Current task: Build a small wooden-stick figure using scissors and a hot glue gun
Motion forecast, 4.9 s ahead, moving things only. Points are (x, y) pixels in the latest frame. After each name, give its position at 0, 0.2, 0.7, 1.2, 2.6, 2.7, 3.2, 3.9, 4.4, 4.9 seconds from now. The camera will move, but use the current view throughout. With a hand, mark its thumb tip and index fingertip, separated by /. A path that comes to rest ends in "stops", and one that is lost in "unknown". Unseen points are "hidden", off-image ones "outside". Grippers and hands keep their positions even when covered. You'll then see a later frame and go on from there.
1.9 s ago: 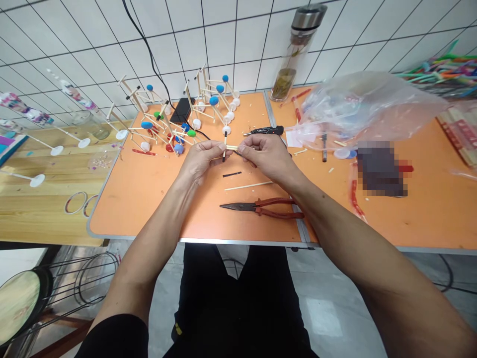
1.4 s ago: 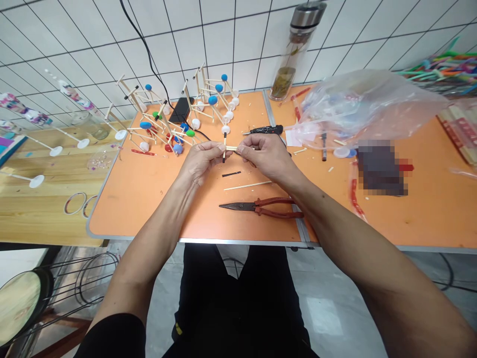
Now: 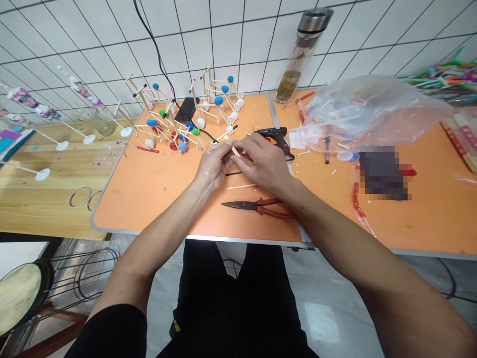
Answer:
T-shaped wooden stick figure with black tips: (230, 141) (230, 141) (230, 139) (222, 135) (229, 139) (229, 140) (229, 137) (217, 130) (219, 130) (221, 131)
black hot glue gun: (274, 135) (274, 135) (274, 135) (274, 135) (272, 120) (272, 120) (284, 104) (264, 117) (254, 129) (251, 131)
left hand: (236, 136)/(235, 143) (237, 133)/(234, 142) (241, 136)/(236, 143) (236, 135)/(228, 138) (239, 146)/(236, 148) (238, 145)/(236, 147) (237, 145)/(235, 145) (227, 135)/(227, 138) (230, 134)/(230, 139) (230, 137)/(232, 140)
right hand: (236, 154)/(232, 150) (235, 153)/(237, 156) (235, 150)/(245, 157) (284, 123)/(280, 128) (271, 137)/(279, 132) (270, 136)/(279, 132) (276, 110)/(285, 118) (258, 128)/(258, 124) (249, 141)/(250, 133) (248, 142)/(249, 133)

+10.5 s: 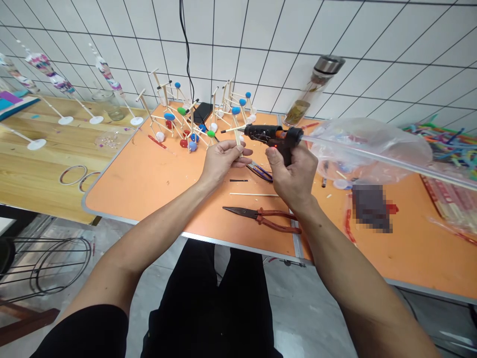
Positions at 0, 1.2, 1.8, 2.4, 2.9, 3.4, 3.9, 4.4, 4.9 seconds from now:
T-shaped wooden stick figure with black tips: (238, 136) (238, 136) (237, 137) (229, 131) (232, 133) (240, 142) (240, 142) (245, 142) (245, 144)
black hot glue gun: (275, 136) (275, 136) (275, 136) (284, 131) (278, 147) (271, 155) (284, 157) stops
left hand: (246, 143)/(246, 145) (248, 142)/(246, 146) (248, 142)/(246, 146) (242, 133)/(238, 139) (243, 138)/(240, 142) (248, 142)/(246, 150) (251, 144)/(245, 151) (254, 147)/(248, 152) (256, 149)/(247, 154)
right hand: (270, 148)/(268, 141) (269, 148)/(269, 141) (270, 147)/(268, 140) (277, 140)/(278, 139) (269, 155)/(273, 156) (271, 159)/(276, 169) (261, 154)/(259, 156) (242, 159)/(246, 165) (242, 161)/(246, 167)

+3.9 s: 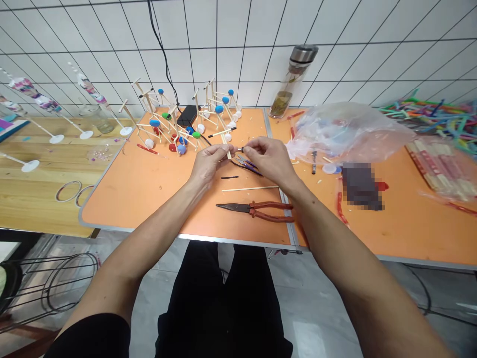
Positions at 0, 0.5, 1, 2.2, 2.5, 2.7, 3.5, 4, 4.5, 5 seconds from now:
T-shaped wooden stick figure with black tips: (224, 140) (229, 140) (228, 142) (228, 144) (229, 143) (234, 141) (232, 143) (231, 145) (236, 138) (234, 145)
left hand: (234, 141)/(231, 149) (238, 144)/(234, 149) (240, 145)/(233, 151) (240, 145)/(234, 152) (239, 146)/(233, 152) (236, 147)/(232, 150) (227, 138)/(225, 145) (228, 139)/(226, 146) (236, 146)/(236, 145) (241, 145)/(240, 145)
right hand: (246, 149)/(245, 152) (228, 157)/(233, 162) (227, 158)/(233, 164) (225, 156)/(234, 161) (225, 155)/(234, 161) (230, 150)/(238, 157) (243, 146)/(249, 154) (241, 148)/(247, 155) (239, 144)/(243, 148) (232, 151)/(234, 154)

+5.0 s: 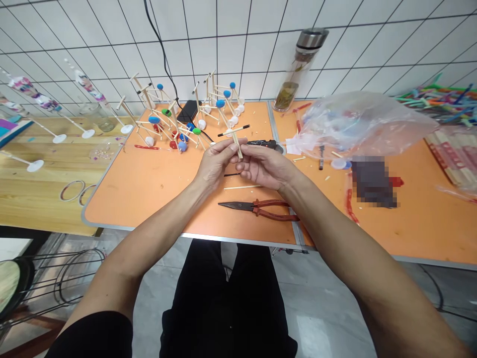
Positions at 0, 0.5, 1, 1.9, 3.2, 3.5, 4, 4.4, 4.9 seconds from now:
T-shaped wooden stick figure with black tips: (236, 141) (230, 140) (226, 143) (228, 145) (245, 138) (248, 135) (248, 136) (245, 136) (243, 135)
left hand: (243, 141)/(243, 141) (238, 139)/(234, 145) (234, 138)/(229, 144) (235, 143)/(231, 149) (251, 153)/(240, 160) (248, 146)/(243, 156) (249, 148)/(243, 156) (252, 150)/(242, 156) (251, 151)/(241, 157)
right hand: (234, 148)/(237, 150) (225, 150)/(233, 161) (226, 154)/(233, 163) (228, 151)/(235, 163) (233, 146)/(244, 154) (238, 144)/(247, 150) (237, 143)/(247, 150) (235, 144)/(245, 153) (235, 147)/(244, 153)

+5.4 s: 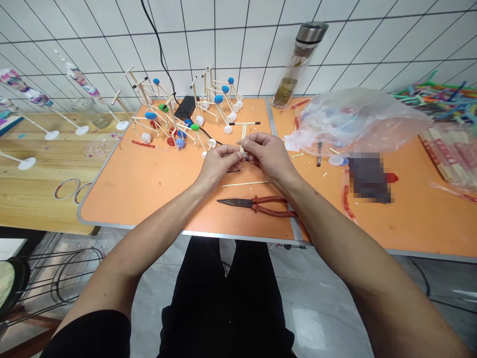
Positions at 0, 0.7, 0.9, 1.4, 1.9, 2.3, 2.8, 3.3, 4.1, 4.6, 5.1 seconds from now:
T-shaped wooden stick figure with black tips: (244, 132) (241, 133) (241, 132) (243, 132) (244, 133) (233, 141) (233, 143) stops
left hand: (251, 150)/(241, 155) (251, 146)/(239, 155) (251, 147)/(241, 156) (253, 150)/(245, 157) (238, 142)/(235, 145) (233, 131)/(227, 141) (238, 138)/(227, 147) (237, 141)/(228, 149) stops

